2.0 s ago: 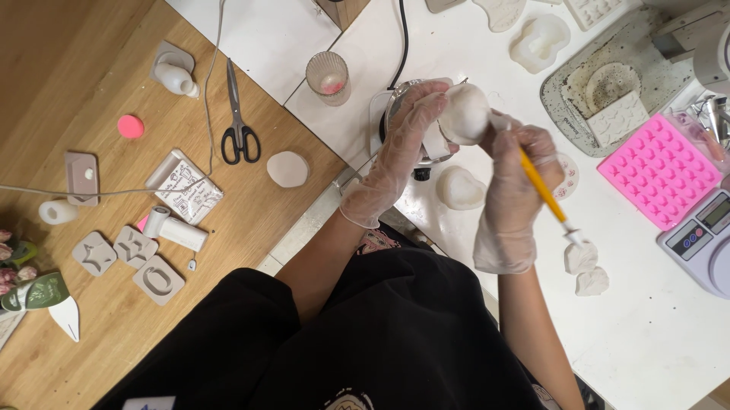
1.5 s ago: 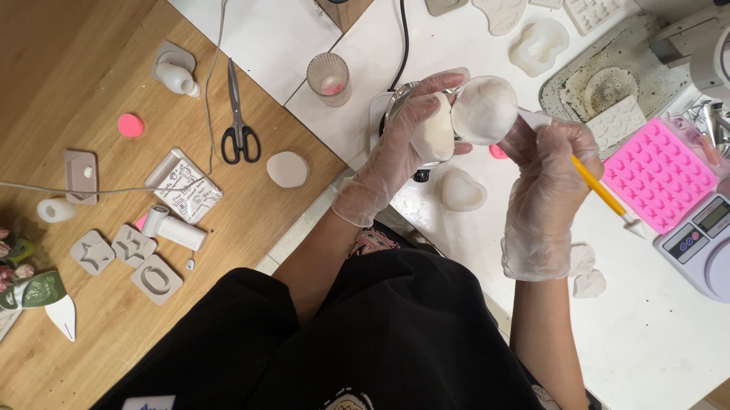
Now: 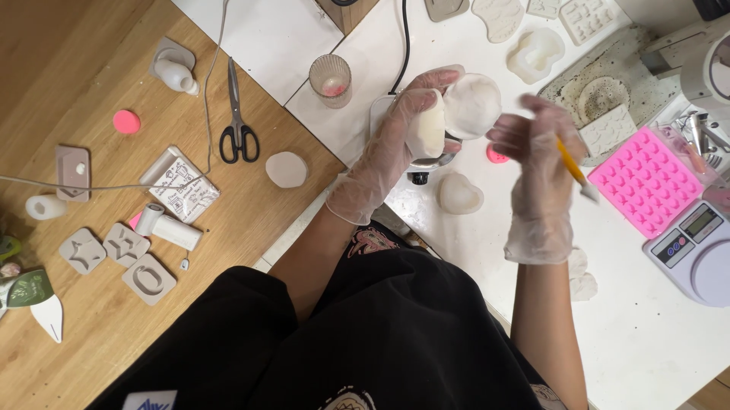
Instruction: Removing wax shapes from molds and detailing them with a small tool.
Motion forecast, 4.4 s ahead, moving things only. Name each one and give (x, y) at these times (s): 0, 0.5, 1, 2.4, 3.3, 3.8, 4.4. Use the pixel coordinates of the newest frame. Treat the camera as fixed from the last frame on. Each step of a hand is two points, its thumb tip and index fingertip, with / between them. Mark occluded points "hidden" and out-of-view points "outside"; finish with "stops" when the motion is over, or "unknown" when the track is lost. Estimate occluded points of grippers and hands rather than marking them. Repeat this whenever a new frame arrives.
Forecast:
yellow-handled sculpting tool: (567, 157) (578, 158) (649, 218) outside (611, 337) (511, 222) (471, 187)
white round wax piece: (471, 106) (499, 114) (573, 153) outside (575, 292) (491, 180) (459, 146)
cream round wax piece: (429, 124) (421, 118) (453, 109) (485, 233) (496, 226) stops
left hand: (431, 100)/(457, 76) (409, 93)/(452, 78) (414, 82)/(498, 44) (517, 236)/(515, 233) (571, 280)/(575, 255) (487, 182)/(494, 174) (457, 143)/(462, 138)
right hand: (546, 114)/(518, 101) (527, 125)/(521, 90) (606, 163)/(592, 117) outside (589, 308)/(608, 271) (498, 186)/(517, 164) (461, 158)/(479, 138)

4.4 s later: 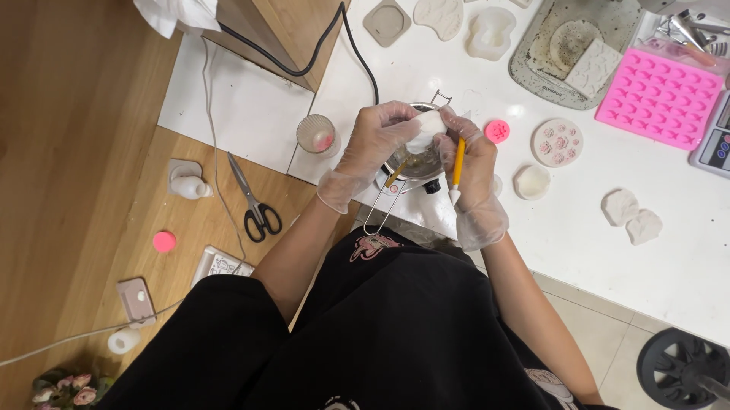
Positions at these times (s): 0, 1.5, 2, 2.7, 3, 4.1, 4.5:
yellow-handled sculpting tool: (459, 159) (445, 164) (442, 166) (440, 161) (438, 160) (440, 156) (443, 153)
right hand: (437, 139)/(443, 114) (436, 144)/(443, 119) (438, 144)/(443, 120) (422, 145)/(435, 115) (422, 144)/(434, 115) (423, 145)/(431, 111) (432, 147)/(434, 112)

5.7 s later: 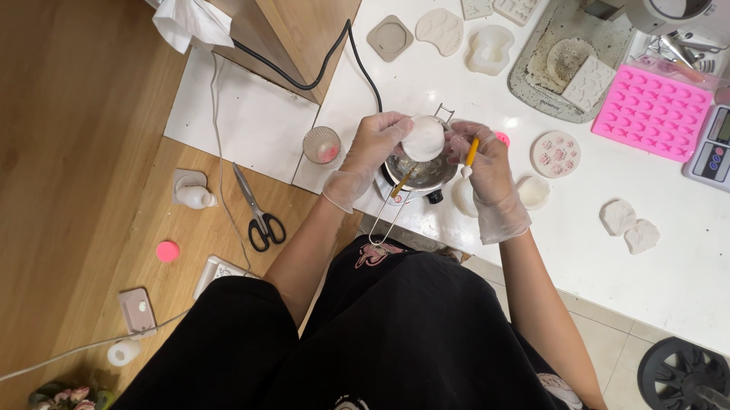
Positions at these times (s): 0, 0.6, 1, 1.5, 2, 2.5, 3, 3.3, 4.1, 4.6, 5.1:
yellow-handled sculpting tool: (472, 151) (477, 135) (520, 132) (511, 121) (513, 125) (507, 138) (505, 143) (502, 141) (493, 140) (491, 144) (489, 145)
white round wax piece: (422, 138) (423, 152) (421, 137) (427, 138) (425, 135) (423, 132) (425, 132) (425, 130) (429, 134) (436, 128) (436, 129)
left hand: (411, 123)/(417, 122) (426, 146)/(428, 135) (424, 138)/(422, 121) (433, 141)/(437, 123) (429, 140)/(433, 120) (425, 134)/(430, 115) (424, 133)/(427, 114) (424, 131)/(427, 113) (429, 132)/(436, 115) (440, 125)/(446, 112) (440, 124)/(445, 116)
right hand: (450, 140)/(454, 126) (455, 114)/(442, 105) (477, 123)/(474, 130) (469, 122)/(477, 128) (471, 127)/(474, 131) (462, 144)/(465, 138) (459, 147)/(462, 141) (458, 149)/(461, 143) (453, 151)/(453, 144) (449, 153)/(450, 142) (448, 155)/(446, 145)

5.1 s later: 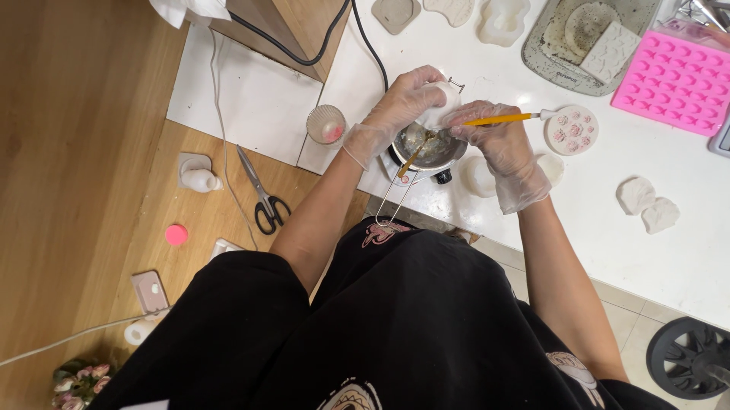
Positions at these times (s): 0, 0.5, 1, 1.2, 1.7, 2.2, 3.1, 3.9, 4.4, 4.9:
yellow-handled sculpting tool: (494, 120) (502, 116) (510, 113) (502, 111) (495, 121) (509, 106) (515, 113) (505, 121) (499, 125) (516, 115)
left hand: (443, 99)/(448, 90) (434, 100)/(441, 93) (433, 99)/(439, 85) (441, 98)/(447, 88) (442, 95)/(443, 83) (431, 103)/(434, 86) (430, 109)/(434, 87) (429, 106)/(433, 86) (428, 103)/(433, 85) (428, 110)/(433, 91)
right hand: (451, 131)/(449, 121) (460, 129)/(464, 124) (473, 118)/(465, 114) (464, 118)/(457, 112) (456, 127)/(447, 118) (470, 106)/(465, 99) (477, 116)/(468, 109) (470, 124)/(463, 117) (463, 130)/(457, 124) (479, 117)/(474, 112)

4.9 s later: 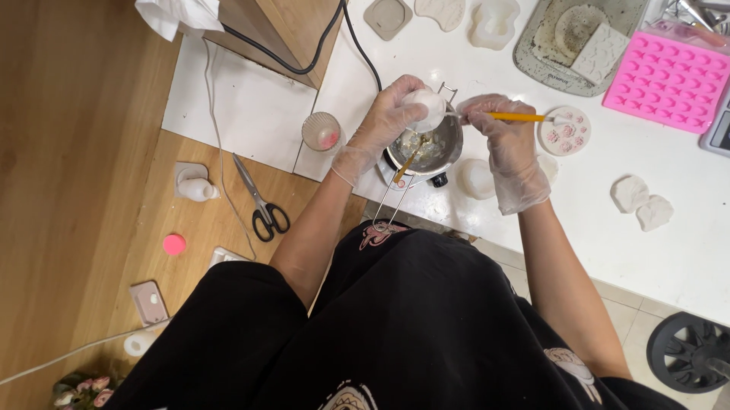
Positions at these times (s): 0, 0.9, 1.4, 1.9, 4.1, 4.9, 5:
yellow-handled sculpting tool: (510, 116) (487, 129) (490, 129) (501, 125) hidden outside outside
white round wax piece: (423, 110) (425, 110) (423, 112) (422, 113) (428, 81) (573, 194) (576, 212)
left hand: (422, 113)/(427, 94) (427, 113)/(428, 94) (426, 115)/(426, 95) (426, 120)/(426, 99) (414, 104)/(410, 76) (557, 201)/(553, 185) (563, 214)/(558, 202)
right hand: (473, 119)/(468, 114) (447, 136)/(444, 132) (454, 137)/(451, 130) (458, 124)/(456, 119) (657, 270)/(729, 242) (707, 339)/(688, 343) outside/(722, 343)

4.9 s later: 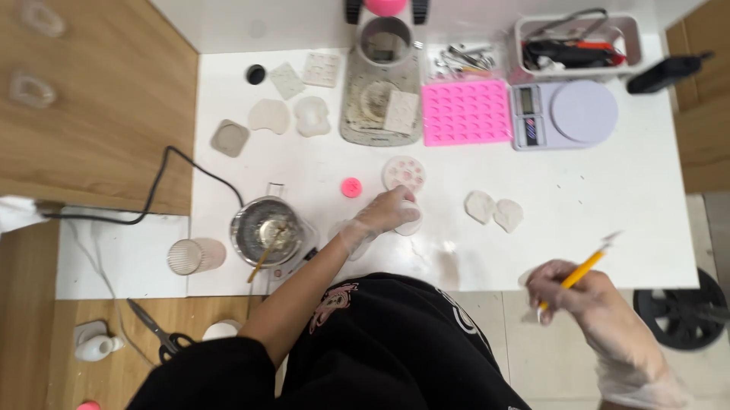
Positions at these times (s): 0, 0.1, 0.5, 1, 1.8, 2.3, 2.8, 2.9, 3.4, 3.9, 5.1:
yellow-handled sculpting tool: (579, 272) (602, 280) (613, 292) (577, 258) (435, 189) (338, 187) (351, 219) (349, 218) (336, 220) (338, 225) (338, 230)
white round wax piece: (407, 211) (426, 220) (444, 226) stops
cream round wax piece: hidden hidden hidden (394, 220) (338, 209) (275, 235) (294, 242) (292, 240) (272, 230) (274, 238) (271, 226)
left hand: (414, 216)/(412, 203) (431, 222)/(429, 212) (441, 220)/(445, 209) (396, 237)/(387, 195) (350, 242)/(330, 183) (284, 264)/(271, 208) (298, 268)/(285, 215) (298, 266)/(284, 217) (277, 247)/(272, 205) (273, 249)/(279, 213) (257, 204)/(277, 215)
right hand: (540, 286)/(532, 295) (569, 278)/(558, 283) (589, 279)/(581, 281) (555, 251)/(545, 251) (407, 191)/(399, 188) (312, 196)/(311, 194) (322, 219)/(319, 219) (323, 219)/(318, 217) (311, 222)/(312, 218) (312, 225)/(317, 222) (314, 227)/(319, 229)

